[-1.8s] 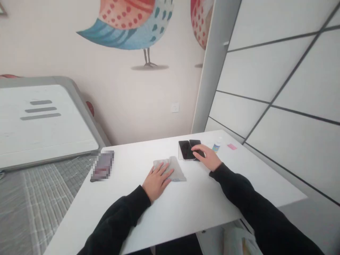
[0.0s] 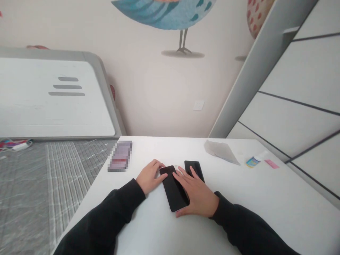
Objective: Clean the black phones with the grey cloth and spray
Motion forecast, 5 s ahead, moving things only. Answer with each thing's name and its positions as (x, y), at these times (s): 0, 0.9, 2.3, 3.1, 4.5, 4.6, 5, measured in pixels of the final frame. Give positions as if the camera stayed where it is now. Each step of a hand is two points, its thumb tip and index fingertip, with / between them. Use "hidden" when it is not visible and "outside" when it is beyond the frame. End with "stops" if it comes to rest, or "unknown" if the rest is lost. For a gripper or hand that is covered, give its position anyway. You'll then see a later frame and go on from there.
grey cloth: (222, 151) (222, 151) (222, 151) (222, 151) (218, 146) (212, 154) (219, 205)
black phone with light edge: (174, 188) (175, 190) (176, 181) (167, 168) (166, 186) stops
black phone: (195, 175) (209, 195) stops
left hand: (166, 174)/(165, 169) (174, 178)/(171, 169) (171, 169)/(170, 164) (160, 161)/(158, 156) (154, 164)/(153, 158) (162, 166)/(163, 159) (219, 189)/(205, 191)
right hand: (173, 219)/(172, 174) (171, 219)/(171, 170) (177, 166)/(174, 170) (163, 189)/(165, 175) (214, 151)/(214, 154) (214, 152)/(211, 157) (222, 193)/(216, 178)

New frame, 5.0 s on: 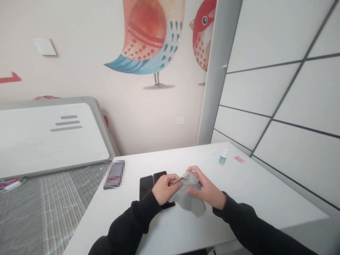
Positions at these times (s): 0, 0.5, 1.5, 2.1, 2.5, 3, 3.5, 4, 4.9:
grey cloth: (189, 193) (193, 199) (200, 182) (193, 168) (190, 181) (189, 183) stops
small spray bottle: (223, 158) (223, 158) (223, 158) (223, 158) (223, 158) (223, 158) (224, 155) (209, 178) (211, 184)
left hand: (186, 181)/(182, 188) (182, 193)/(178, 198) (194, 172)/(183, 182) (177, 162)/(181, 161) (190, 202)/(188, 197) (191, 198)/(184, 176) (160, 196)/(162, 178) (162, 191)/(163, 178) unknown
right hand: (186, 183)/(187, 176) (201, 184)/(205, 195) (206, 178)/(205, 166) (206, 155)/(202, 157) (212, 189)/(207, 189) (194, 181)/(192, 170) (218, 154)/(223, 150) (206, 171)/(202, 162) (207, 175)/(199, 167)

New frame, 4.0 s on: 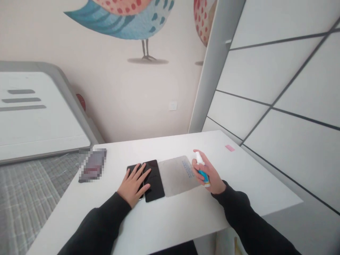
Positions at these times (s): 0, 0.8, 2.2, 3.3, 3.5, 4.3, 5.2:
grey cloth: (178, 175) (178, 175) (178, 175) (180, 175) (181, 178) (152, 203) (159, 194)
black phone with light edge: (135, 182) (135, 182) (135, 182) (126, 182) stops
black phone: (154, 181) (154, 181) (154, 181) (151, 184) (156, 182) (141, 195) (136, 207)
small spray bottle: (202, 171) (203, 177) (199, 169) (212, 151) stops
right hand: (200, 163)/(196, 153) (199, 167)/(192, 157) (194, 167)/(192, 160) (184, 165)/(186, 159) (179, 164)/(184, 165) (159, 251)/(147, 197) (159, 238)/(153, 190)

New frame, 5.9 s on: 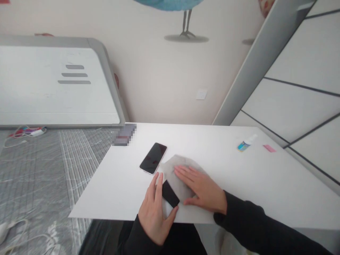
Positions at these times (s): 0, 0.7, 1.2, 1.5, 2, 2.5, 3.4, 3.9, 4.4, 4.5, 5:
grey cloth: (183, 177) (182, 174) (182, 181) (186, 175) (181, 188) (183, 181) (188, 177) (187, 174) (180, 191) (185, 174) (182, 191)
black phone: (178, 186) (178, 185) (178, 187) (178, 186) (183, 178) (181, 186) (179, 186) (180, 183) (185, 178) (178, 185) (185, 179)
right hand: (179, 220)/(171, 177) (177, 220)/(169, 176) (179, 226)/(171, 176) (177, 222)/(171, 174) (181, 236)/(169, 184) (178, 226)/(170, 178) (180, 222)/(172, 177) (180, 218)/(174, 176) (180, 228)/(168, 183) (178, 218)/(169, 179) (187, 239)/(171, 189)

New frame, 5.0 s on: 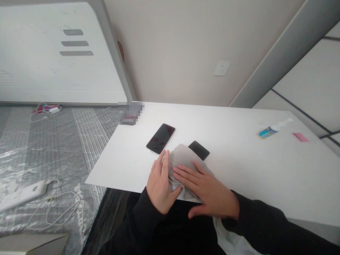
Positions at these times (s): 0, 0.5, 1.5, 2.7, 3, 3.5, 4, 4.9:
grey cloth: (188, 171) (192, 169) (190, 172) (191, 165) (178, 178) (182, 164) (193, 153) (195, 119)
black phone: (192, 161) (195, 156) hidden hidden (192, 162) (193, 158) (199, 152) (200, 136)
left hand: (177, 181)/(169, 152) (197, 171)/(200, 153) (198, 175)/(208, 159) (201, 169)/(211, 152) (181, 180)/(196, 162) (173, 170)/(192, 155) (190, 152)/(191, 151) (199, 118)/(195, 108)
right hand: (189, 213)/(176, 169) (204, 160)/(192, 139) (203, 165)/(190, 139) (204, 163)/(193, 136) (203, 169)/(191, 141) (206, 160)/(196, 153) (210, 145)/(206, 151) (198, 128)/(204, 114)

